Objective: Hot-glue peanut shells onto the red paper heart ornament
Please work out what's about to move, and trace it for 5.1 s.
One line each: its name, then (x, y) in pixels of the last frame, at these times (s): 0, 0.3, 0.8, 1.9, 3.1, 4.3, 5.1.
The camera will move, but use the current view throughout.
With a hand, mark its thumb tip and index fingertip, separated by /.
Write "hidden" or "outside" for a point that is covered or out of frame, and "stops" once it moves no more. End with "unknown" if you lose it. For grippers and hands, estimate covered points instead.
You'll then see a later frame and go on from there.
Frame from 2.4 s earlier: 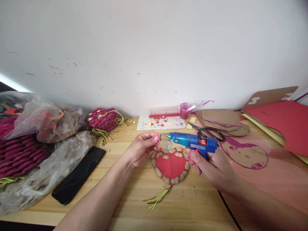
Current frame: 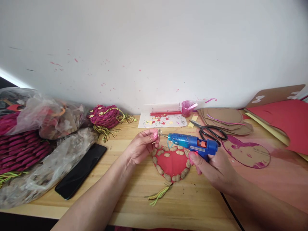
blue hot glue gun: (195, 144) (195, 144) (196, 145) (196, 146) (192, 132) stops
peanut shell half: (159, 133) (159, 133) (160, 132) (160, 133) (176, 152) stops
left hand: (160, 134)/(157, 136) (160, 134)/(157, 136) (161, 134)/(158, 136) (162, 135)/(158, 136) (173, 152)/(177, 155) stops
right hand: (189, 151)/(195, 163) (188, 151)/(194, 163) (189, 153)/(193, 164) (189, 153)/(195, 166) (188, 135)/(185, 140) (187, 136)/(185, 143) (186, 137)/(186, 144)

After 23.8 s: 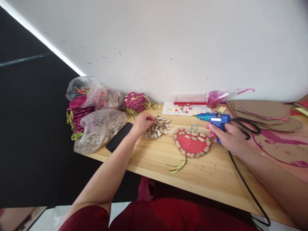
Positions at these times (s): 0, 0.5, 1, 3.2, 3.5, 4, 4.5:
peanut shell half: hidden hidden hidden (126, 132) (141, 138) (163, 147) (163, 147)
left hand: (155, 122)/(154, 122) (157, 122)/(152, 121) (148, 114)/(147, 113) (128, 133)/(129, 129) (155, 147)/(160, 145) (154, 146)/(153, 147) (177, 154)/(181, 149)

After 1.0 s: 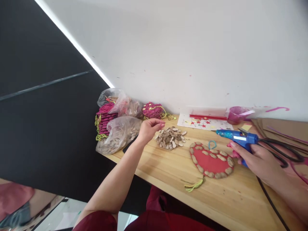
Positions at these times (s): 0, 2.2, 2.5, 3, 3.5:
peanut shell half: hidden (145, 140) (158, 148) (178, 160) (178, 160)
left hand: (165, 124)/(163, 123) (147, 141)/(147, 137) (170, 158)/(175, 157) (169, 158)/(167, 158) (194, 170)/(197, 165)

